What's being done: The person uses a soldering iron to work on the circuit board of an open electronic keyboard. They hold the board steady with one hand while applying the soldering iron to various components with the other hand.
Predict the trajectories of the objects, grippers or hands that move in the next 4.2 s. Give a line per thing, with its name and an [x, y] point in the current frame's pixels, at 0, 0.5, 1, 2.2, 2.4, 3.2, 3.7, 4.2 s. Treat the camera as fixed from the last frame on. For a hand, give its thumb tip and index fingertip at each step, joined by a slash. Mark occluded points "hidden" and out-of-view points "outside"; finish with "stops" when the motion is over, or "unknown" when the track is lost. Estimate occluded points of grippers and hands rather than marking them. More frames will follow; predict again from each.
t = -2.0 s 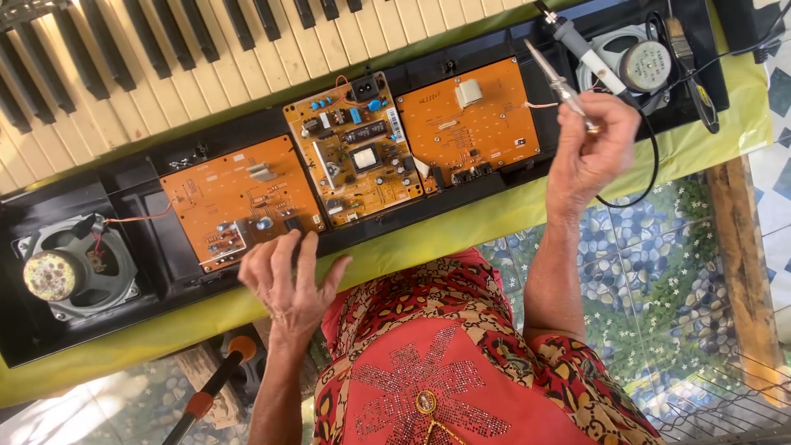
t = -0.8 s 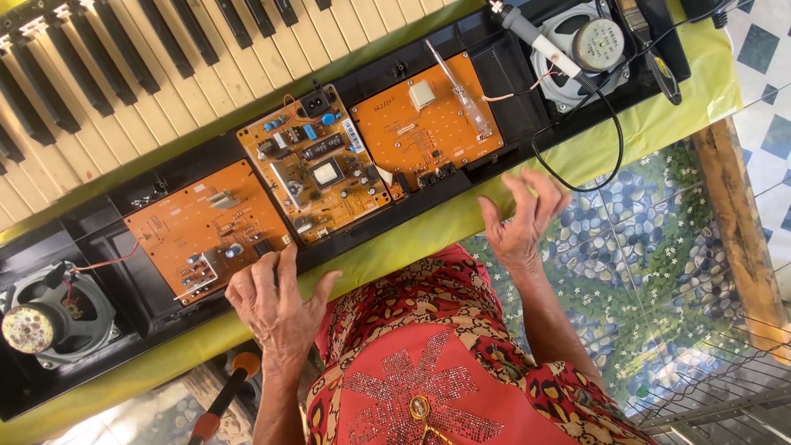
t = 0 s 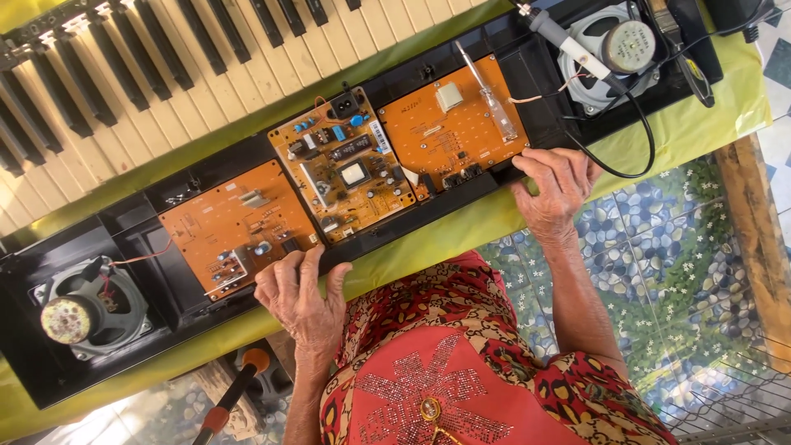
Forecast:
clear-handled tester screwdriver: [487, 93] [487, 93] [487, 93] [487, 93] [487, 93] [498, 106] [423, 95] [407, 91]
left hand: [349, 265]/[320, 251] [342, 277]/[314, 257] [337, 277]/[314, 254] [342, 274]/[315, 250] [342, 274]/[313, 250] [341, 272]/[312, 250] [341, 270]/[313, 250] [354, 115]/[360, 105]
right hand: [518, 158]/[513, 160] [522, 178]/[521, 174] [503, 181]/[509, 173] [514, 126]/[528, 128] [483, 138]/[515, 127] [512, 97]/[515, 84] [413, 102]/[418, 77] [390, 97]/[397, 72]

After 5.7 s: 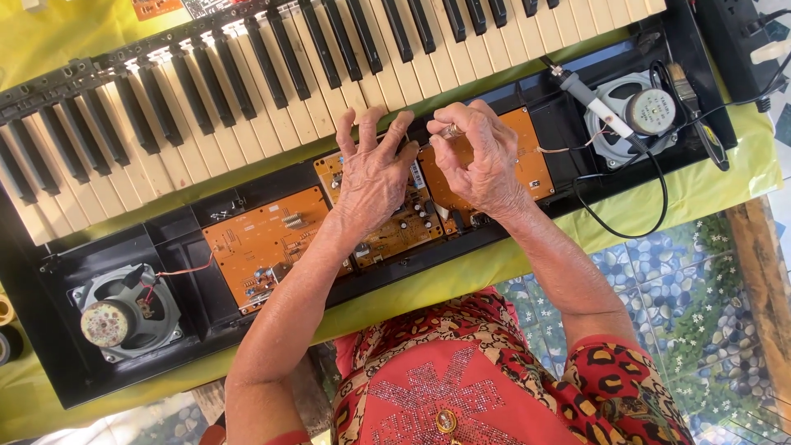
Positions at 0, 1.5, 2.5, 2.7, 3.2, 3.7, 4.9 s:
clear-handled tester screwdriver: [445, 133] [438, 132] [438, 138] [435, 138] [453, 120] [386, 139] [382, 130]
left hand: [405, 151]/[414, 149] [388, 153]/[391, 136] [378, 147]/[366, 145] [372, 145]/[367, 143] [369, 157]/[371, 153] [369, 159]/[368, 155] [363, 146]/[361, 154]
right hand: [432, 133]/[433, 117] [449, 132]/[443, 117] [429, 138]/[439, 125] [429, 138]/[436, 125] [452, 111]/[450, 99] [378, 143]/[391, 145] [364, 137]/[388, 141]

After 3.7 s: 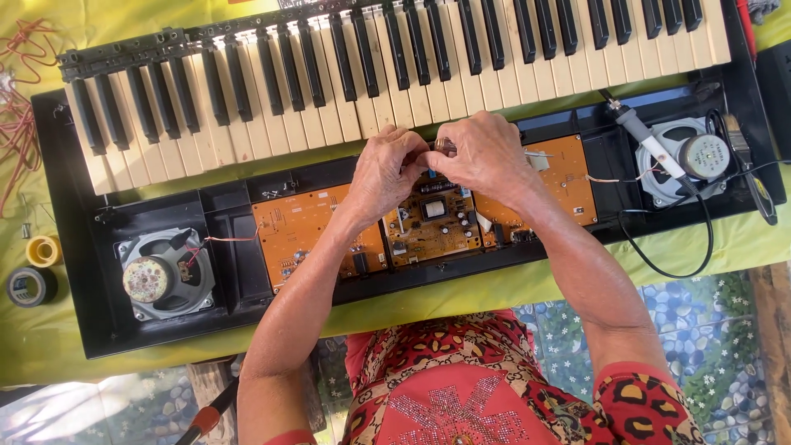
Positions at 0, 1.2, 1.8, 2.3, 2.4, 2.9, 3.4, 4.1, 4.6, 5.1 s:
clear-handled tester screwdriver: [445, 146] [441, 137] [479, 119] [447, 140] [446, 140] [441, 143] [445, 147] [458, 150] [469, 146] [460, 134]
short thin orange wire: hidden hidden hidden hidden hidden [422, 145] hidden hidden hidden [438, 144]
left hand: [423, 162]/[424, 158] [419, 150]/[416, 157] [409, 144]/[405, 149] [426, 149]/[424, 146] [427, 141]/[427, 138] [405, 131]/[400, 144] [412, 131]/[410, 151] [405, 132]/[417, 150] [423, 139]/[436, 147] [425, 134]/[426, 146]
right hand: [435, 149]/[447, 153] [422, 141]/[444, 148] [434, 125]/[450, 137] [443, 136]/[438, 133] [436, 137]/[437, 134] [434, 133]/[429, 131] [450, 139]/[440, 138] [445, 137]/[449, 142] [443, 152]/[457, 148] [435, 144]/[443, 138]

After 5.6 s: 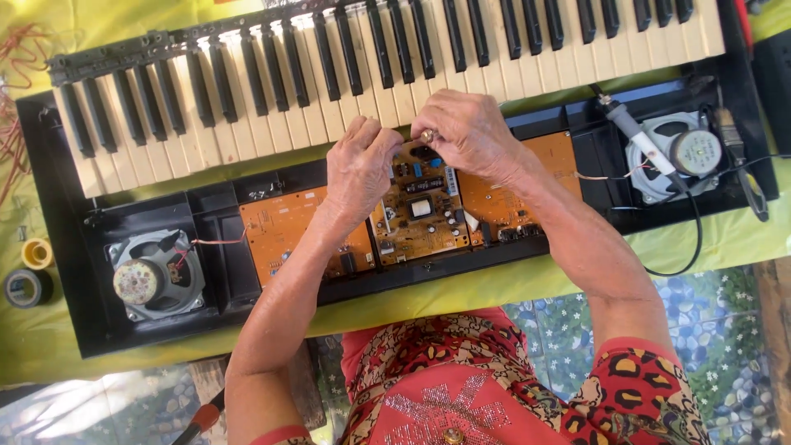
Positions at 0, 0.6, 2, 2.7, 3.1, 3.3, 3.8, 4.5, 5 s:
clear-handled tester screwdriver: [430, 135] [440, 137] [441, 139] [441, 143] [440, 144] [442, 141] [449, 138] stops
short thin orange wire: [408, 141] [409, 144] [411, 145] [415, 147] stops
left hand: [398, 136]/[394, 146] [397, 138]/[391, 147] [395, 136]/[393, 154] [392, 146]/[395, 159] [421, 146]/[409, 149] [411, 141]/[405, 151] [412, 145]/[405, 160] [427, 154]/[412, 144] [427, 174]/[415, 145]
right hand: [419, 131]/[425, 134] [406, 134]/[421, 136] [408, 145]/[416, 141] [414, 149]/[425, 145] [416, 146]/[424, 141] [425, 148]/[424, 145] [424, 149]/[427, 150] [425, 143]/[429, 142] [421, 151]/[429, 147]

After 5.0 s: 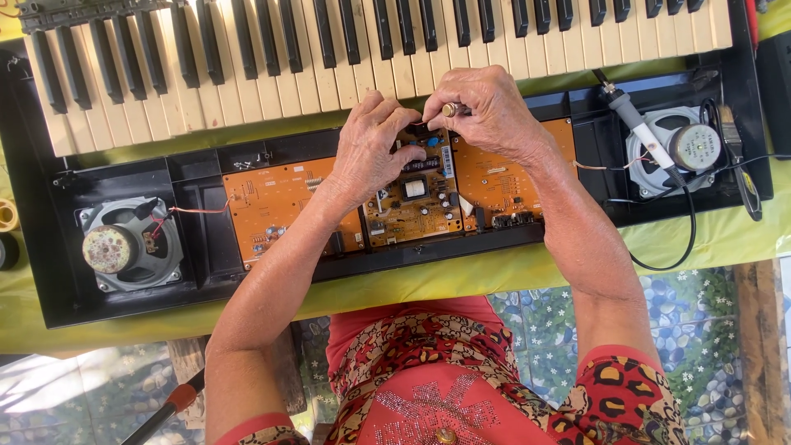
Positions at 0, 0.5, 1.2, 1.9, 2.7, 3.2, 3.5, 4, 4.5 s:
clear-handled tester screwdriver: [455, 110] [459, 107] [448, 116] [445, 117] [443, 114] [451, 113] [448, 115] [444, 119] [445, 125]
short thin orange wire: [418, 124] [419, 123] [413, 125] [402, 120] [408, 119] [409, 117] [410, 118] [419, 119] [420, 119]
left hand: [424, 153]/[413, 120] [423, 153]/[413, 120] [401, 107]/[396, 128] [391, 121]/[386, 125] [395, 107]/[390, 120] [384, 100]/[389, 114] [390, 104]/[389, 119] [400, 102]/[398, 121] [381, 108]/[397, 129]
right hand: [419, 126]/[428, 122] [424, 123]/[428, 117] [410, 129]/[415, 122] [413, 116]/[409, 115] [410, 122]/[417, 116] [420, 122]/[426, 117] [431, 119]/[428, 119] [425, 129]/[429, 125] [440, 119]/[435, 129]

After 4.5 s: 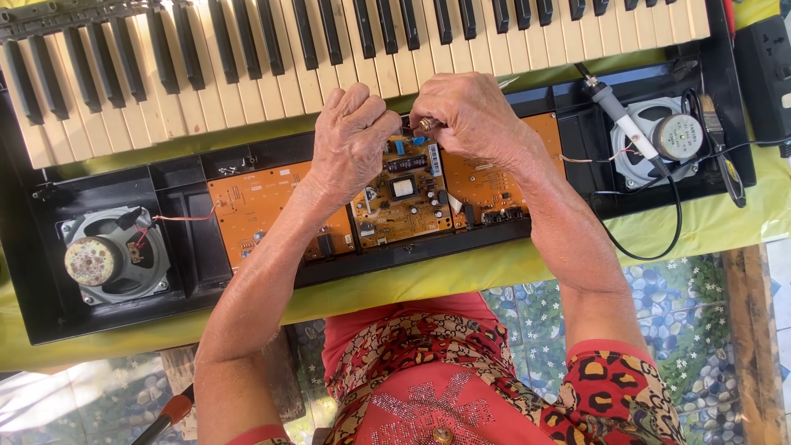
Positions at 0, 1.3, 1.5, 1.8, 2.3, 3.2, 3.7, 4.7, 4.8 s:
clear-handled tester screwdriver: [430, 124] [437, 113] [442, 105] [435, 104] [438, 105] [442, 103] [441, 105] [450, 105] [448, 106]
short thin orange wire: [405, 119] [408, 120] [403, 115] [396, 118] [397, 117] [392, 119] [389, 119] hidden hidden
left hand: [365, 109]/[382, 129] [394, 107]/[393, 121] [382, 107]/[381, 113] [389, 105]/[377, 116] [385, 112]/[378, 119] [372, 131]/[372, 135] [363, 123]/[365, 126] [377, 123]/[379, 128] [381, 124]/[379, 126]
right hand: [425, 118]/[421, 128] [417, 126]/[417, 122] [420, 118]/[424, 116] [408, 118]/[411, 117] [406, 118]/[411, 117] [401, 117]/[410, 115] [402, 118]/[408, 114] [397, 108]/[400, 118] [391, 112]/[396, 117]

